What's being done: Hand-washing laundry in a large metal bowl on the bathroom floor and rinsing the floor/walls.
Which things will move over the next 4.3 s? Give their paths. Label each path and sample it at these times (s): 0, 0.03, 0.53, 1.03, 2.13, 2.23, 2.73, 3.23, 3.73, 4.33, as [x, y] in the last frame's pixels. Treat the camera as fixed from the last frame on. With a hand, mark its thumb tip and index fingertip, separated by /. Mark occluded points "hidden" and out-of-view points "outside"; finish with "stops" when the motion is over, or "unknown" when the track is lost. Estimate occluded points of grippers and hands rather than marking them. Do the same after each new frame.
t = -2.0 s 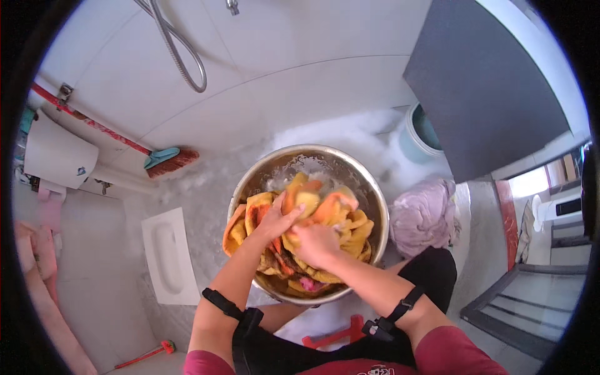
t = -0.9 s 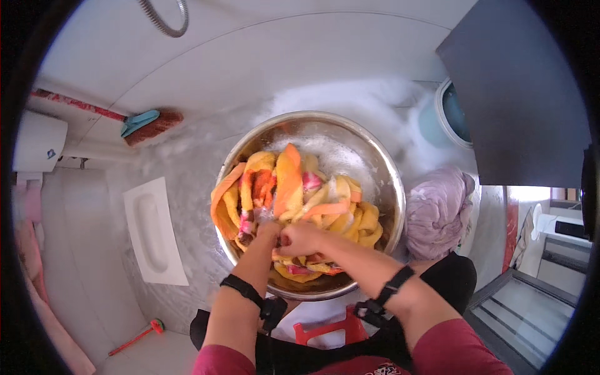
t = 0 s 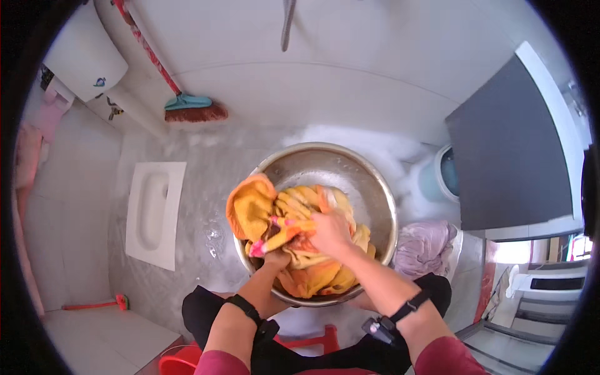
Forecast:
yellow and orange floral blanket: [302, 236] [307, 237] [330, 246] [328, 239] [316, 236] [309, 228] [320, 230] [332, 243] [325, 228] [321, 233]
left hand: [293, 248]/[291, 239] [294, 248]/[294, 237] [293, 272]/[296, 255] [313, 280]/[309, 234] [302, 221]/[289, 201] [296, 220]/[283, 205] [303, 199]/[279, 197] [327, 260]/[318, 231] [312, 257]/[299, 247] [304, 210]/[299, 210]
right hand: [319, 232]/[320, 223] [321, 238]/[322, 228] [350, 298]/[360, 288] [330, 290]/[336, 287] [315, 215]/[322, 210] [316, 173]/[335, 163] [324, 228]/[322, 209] [345, 302]/[343, 290] [331, 287]/[329, 269] [319, 226]/[321, 209]

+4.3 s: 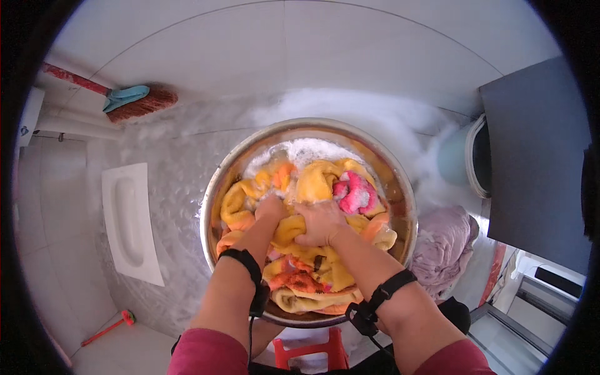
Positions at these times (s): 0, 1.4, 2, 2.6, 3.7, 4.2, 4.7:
yellow and orange floral blanket: [305, 236] [304, 248] [294, 231] [306, 240] [312, 247] [291, 228] [300, 231]
light teal oval plastic tub: [467, 157] [467, 157] [467, 157] [467, 157] [467, 157] [458, 152] [455, 147]
left hand: [280, 204]/[275, 202] [311, 303]/[317, 289] [287, 213]/[275, 209] [286, 200]/[279, 190] [299, 275]/[277, 263] [283, 221]/[266, 211] [293, 234]/[280, 212]
right hand: [301, 237]/[301, 211] [314, 280]/[331, 260] [295, 201]/[310, 183] [316, 217]/[319, 215] [435, 209]/[433, 202] [461, 171]/[456, 173] [442, 164]/[433, 164]

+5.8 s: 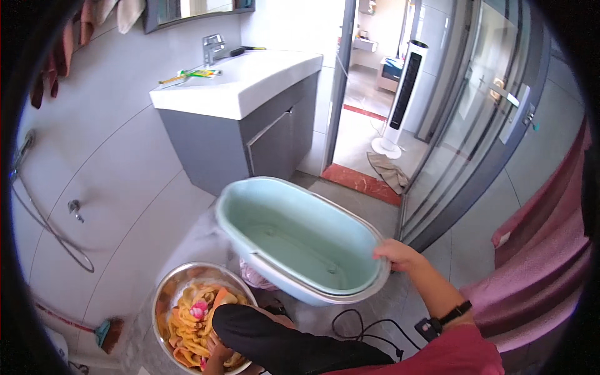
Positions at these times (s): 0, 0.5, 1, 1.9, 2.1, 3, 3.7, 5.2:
yellow and orange floral blanket: [199, 321] [202, 319] [205, 321] [210, 323] [206, 325] [211, 331] [205, 330] [210, 323]
light teal oval plastic tub: [300, 241] [385, 193] [397, 188] [391, 178] stops
left hand: [240, 345]/[215, 328] [234, 346]/[213, 334] [229, 357]/[204, 343] [225, 351]/[219, 351] [239, 361]/[236, 362] [262, 352]/[254, 351] [182, 329]/[181, 334] [207, 309]/[196, 315]
right hand: [370, 255]/[367, 255] [401, 222]/[401, 222] [402, 207]/[405, 207] [220, 301]/[205, 289] [248, 339]/[224, 321] [209, 322]/[206, 310] [228, 330]/[226, 322] [218, 324]/[233, 321]

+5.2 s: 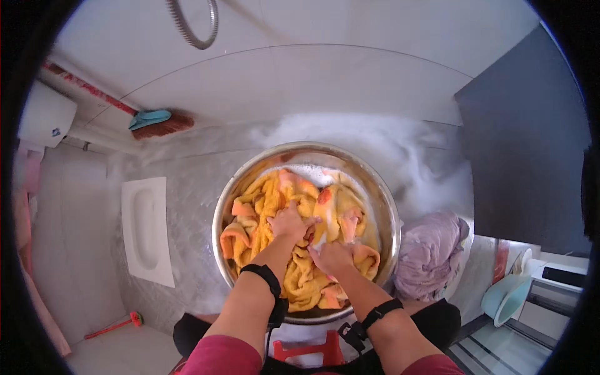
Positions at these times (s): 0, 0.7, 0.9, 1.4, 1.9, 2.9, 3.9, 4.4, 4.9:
yellow and orange floral blanket: [300, 236] [302, 239] [295, 242] [306, 275] [303, 249] [303, 236] [305, 244] [302, 238] [307, 239]
left hand: [317, 222]/[293, 207] [311, 234]/[300, 222] [305, 287]/[297, 269] [289, 287]/[260, 251] [285, 284]/[278, 275] [287, 205]/[283, 203] [295, 293]/[290, 285] [301, 253]/[293, 256] [306, 234]/[299, 234]
right hand: [310, 252]/[325, 258] [349, 188]/[365, 188] [330, 211]/[343, 204] [311, 311]/[312, 302] [315, 301]/[323, 283] [300, 184]/[318, 163] [312, 299]/[319, 283] [306, 234]/[320, 215] [316, 231]/[321, 214]

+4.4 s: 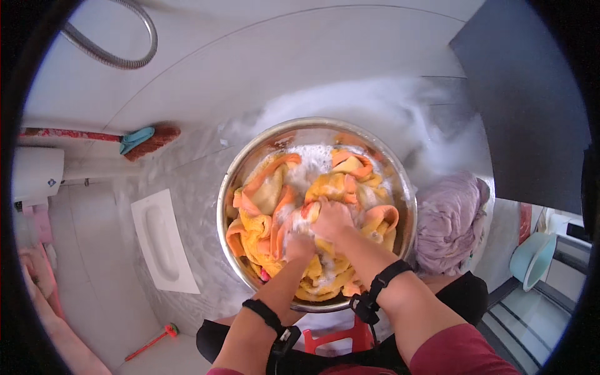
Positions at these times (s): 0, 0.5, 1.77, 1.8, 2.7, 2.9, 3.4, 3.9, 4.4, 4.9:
yellow and orange floral blanket: [309, 225] [314, 226] [303, 226] [298, 227] [310, 243] [307, 229] [306, 226] [311, 226] [308, 240] [303, 225]
left hand: [312, 241]/[305, 244] [312, 222]/[305, 223] [294, 200]/[290, 204] [291, 199]/[288, 203] [322, 287]/[314, 277] [314, 272]/[305, 267] [295, 184]/[290, 191] [310, 197]/[307, 196] [320, 286]/[316, 288] [308, 243]/[302, 251]
right hand: [312, 221]/[323, 198] [321, 217]/[323, 198] [310, 209]/[318, 192] [305, 212]/[312, 191] [324, 308]/[325, 296] [317, 288]/[323, 278] [307, 200]/[310, 185] [312, 210]/[308, 194] [331, 305]/[324, 286] [314, 256]/[311, 239]

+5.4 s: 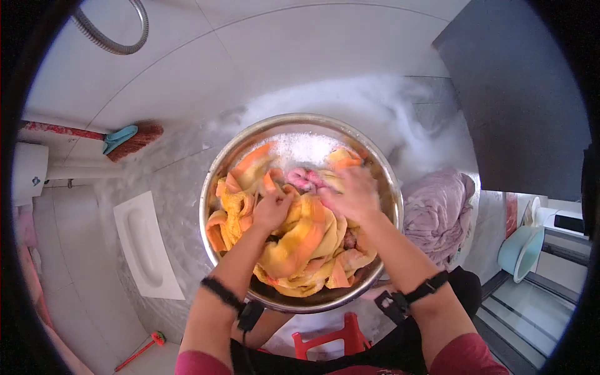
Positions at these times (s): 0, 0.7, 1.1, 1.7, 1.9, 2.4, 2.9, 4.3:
yellow and orange floral blanket: [295, 223] [309, 220] [313, 214] [301, 247] [304, 238] [307, 214] [309, 213] [311, 226]
left hand: [291, 196]/[283, 200] [289, 242]/[271, 237] [341, 236]/[345, 232] [301, 259]/[276, 235] [308, 259]/[285, 240] [296, 203]/[281, 192] [289, 188]/[284, 183] [308, 190]/[302, 168]
right hand: [325, 195]/[339, 166] [367, 218]/[368, 210] [317, 252]/[322, 220] [299, 307]/[299, 285] [311, 268]/[321, 237] [305, 202]/[312, 177] [301, 165]/[311, 141] [317, 199]/[318, 180]

